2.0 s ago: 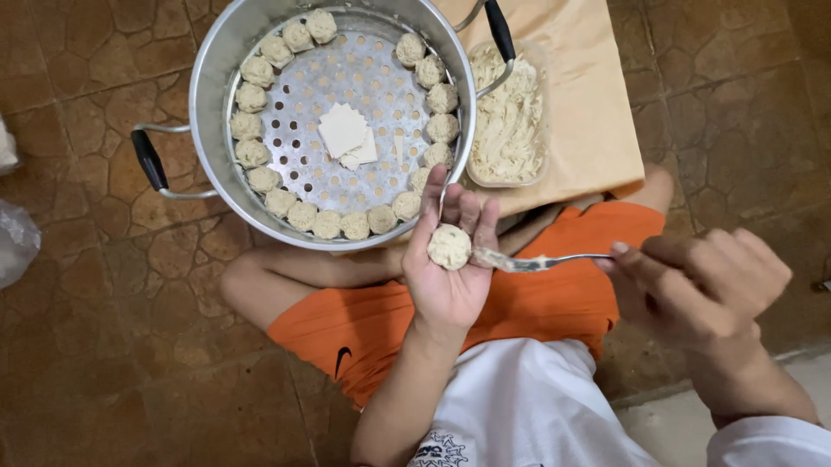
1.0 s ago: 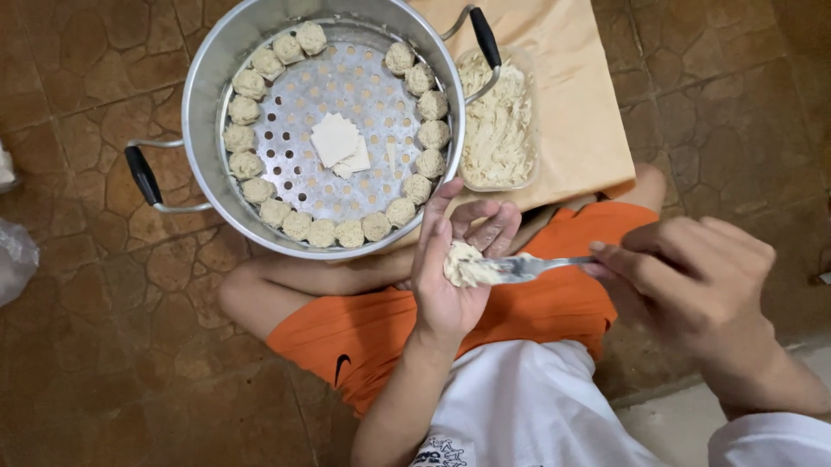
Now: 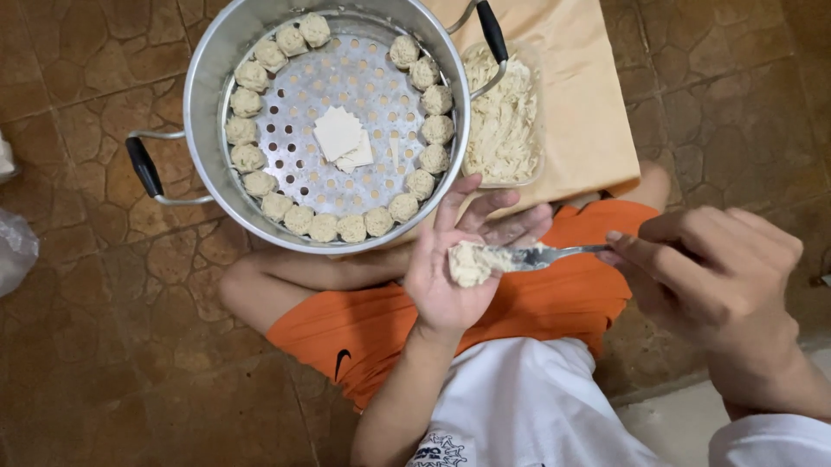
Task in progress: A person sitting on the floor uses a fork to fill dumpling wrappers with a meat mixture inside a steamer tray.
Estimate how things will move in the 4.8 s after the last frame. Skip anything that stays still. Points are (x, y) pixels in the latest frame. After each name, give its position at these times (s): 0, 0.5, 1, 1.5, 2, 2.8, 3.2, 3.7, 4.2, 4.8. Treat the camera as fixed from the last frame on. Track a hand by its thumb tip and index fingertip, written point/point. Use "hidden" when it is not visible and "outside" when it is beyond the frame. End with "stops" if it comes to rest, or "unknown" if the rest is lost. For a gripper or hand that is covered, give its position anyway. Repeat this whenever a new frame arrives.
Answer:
metal fork: (571, 249) (569, 242) (559, 269) (557, 265) (566, 260) (599, 246) (606, 146) (536, 131) (525, 138) (520, 145)
meat-filled dumpling: (467, 263) (465, 256) (469, 255) (468, 256) (462, 256) (461, 248) (462, 253) (469, 238) stops
left hand: (428, 217)/(478, 176) (421, 207)/(467, 169) (446, 215)/(463, 182) (447, 216)/(461, 189) (461, 213)/(476, 163) (442, 200)/(465, 170) (449, 216)/(478, 197) (456, 208)/(482, 190) stops
right hand: (614, 234)/(632, 246) (609, 227)/(628, 237) (611, 239)/(624, 255) (599, 242)/(627, 267) (613, 231)/(646, 267) (638, 231)/(662, 239) (636, 132)/(671, 164) (550, 109)/(583, 116) (536, 120)/(565, 123) (543, 131)/(562, 130)

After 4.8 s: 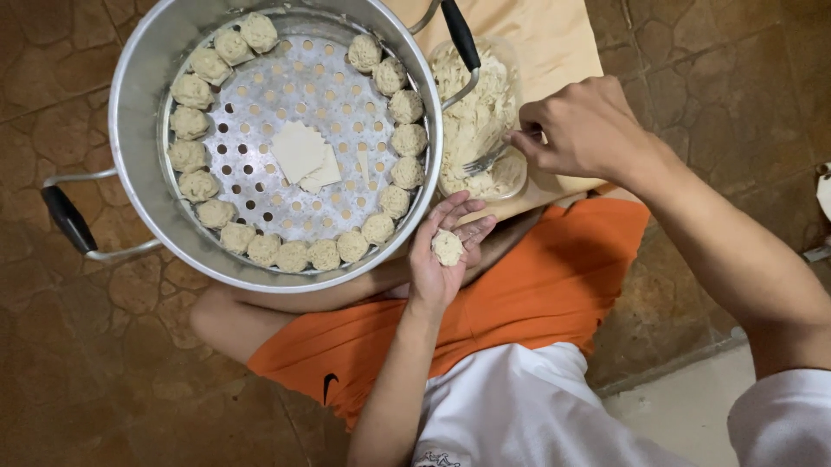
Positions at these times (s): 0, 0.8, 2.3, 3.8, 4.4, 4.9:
metal fork: (500, 149) (504, 159) (536, 270) (547, 270) (560, 281) (558, 296)
meat-filled dumpling: (447, 246) (448, 248) (458, 300) (459, 301) (446, 300) (457, 300)
left hand: (436, 215)/(466, 194) (434, 215)/(463, 190) (453, 264)/(458, 222) (436, 280)/(463, 217) (401, 267)/(448, 236) (409, 266)/(466, 233)
right hand: (523, 134)/(543, 131) (523, 152)/(547, 151) (584, 270)/(568, 258) (600, 270)/(590, 268) (615, 284)/(605, 278) (643, 293)/(612, 289)

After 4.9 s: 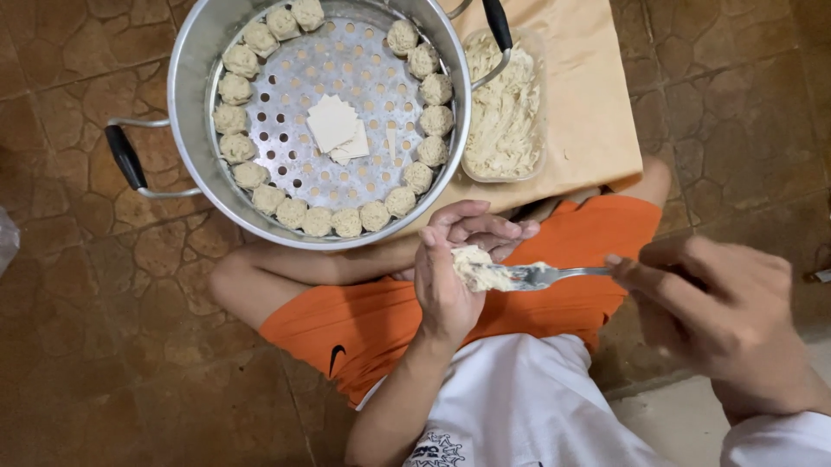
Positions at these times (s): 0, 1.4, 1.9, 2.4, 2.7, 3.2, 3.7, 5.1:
metal fork: (566, 272) (571, 254) (576, 254) (568, 256) (573, 256) (566, 254) (545, 244) (569, 252)
meat-filled dumpling: (469, 267) (462, 265) (456, 262) (469, 265) (463, 263) (464, 259) (463, 257) (453, 257)
left hand: (425, 231)/(481, 205) (428, 225)/(462, 162) (457, 227)/(446, 166) (470, 233)/(459, 172) (439, 214)/(453, 174) (449, 203)/(474, 170) (465, 221)/(471, 165) (421, 204)/(442, 172)
right hand: (649, 272)/(619, 265) (634, 235)/(629, 249) (641, 244)/(634, 252) (633, 243)/(625, 250) (643, 256)/(626, 247) (628, 241)/(621, 249) (598, 254)/(587, 245) (635, 259)/(613, 254)

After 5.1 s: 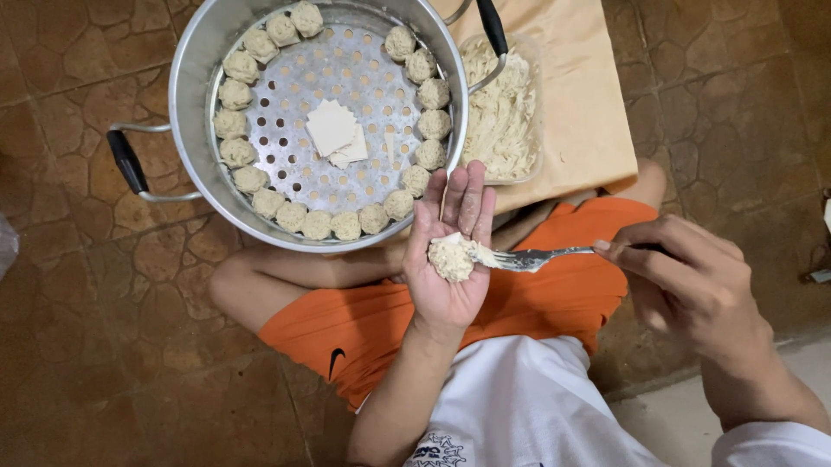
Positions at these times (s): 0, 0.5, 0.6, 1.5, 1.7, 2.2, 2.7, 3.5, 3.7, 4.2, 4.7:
metal fork: (566, 252) (575, 239) (579, 240) (565, 216) (567, 222) (544, 231) (545, 235) (557, 233) (557, 239) stops
meat-filled dumpling: (452, 257) (460, 260) (458, 260) (470, 264) (469, 264) (462, 262) (455, 261) (466, 255) stops
left hand: (420, 205)/(440, 173) (426, 206)/(458, 174) (424, 204)/(455, 172) (469, 219)/(483, 175) (466, 219)/(477, 175) (443, 205)/(466, 169) (436, 209)/(448, 170) (460, 217)/(466, 167) (450, 214)/(450, 172) (457, 223)/(467, 179) (425, 202)/(460, 158)
right hand: (631, 257)/(609, 252) (648, 233)/(624, 232) (653, 237)/(635, 235) (635, 205)/(611, 202) (634, 217)/(604, 209) (605, 237)/(583, 228) (596, 245)/(580, 231) (612, 236)/(595, 226) (615, 242)/(593, 231) (612, 231)/(605, 228) (614, 234)/(603, 232)

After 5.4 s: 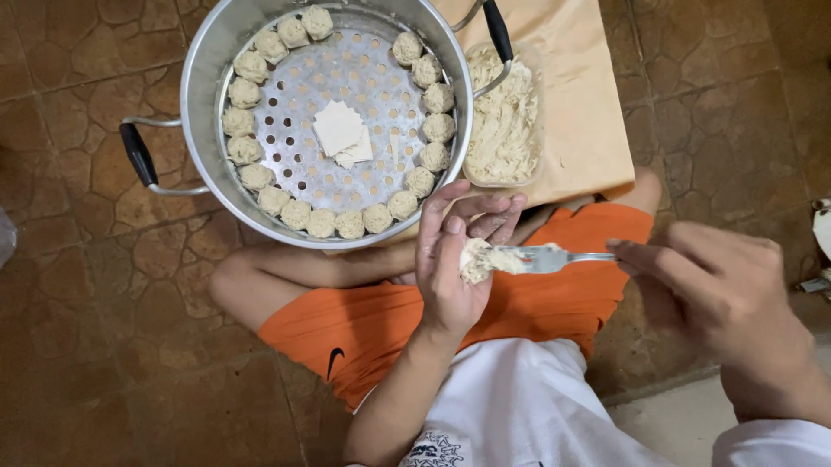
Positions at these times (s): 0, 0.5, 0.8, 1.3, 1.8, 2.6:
metal fork: (576, 257) (574, 260) (571, 255) (566, 248) (593, 244) (554, 231)
left hand: (463, 224)/(469, 183) (464, 224)/(471, 184) (459, 223)/(471, 185) (462, 218)/(480, 180) (469, 223)/(483, 182) (455, 217)/(499, 175)
right hand: (651, 258)/(620, 250) (629, 247)/(622, 255) (631, 247)/(620, 252) (643, 225)/(620, 232) (675, 249)/(630, 232) (627, 214)/(613, 205)

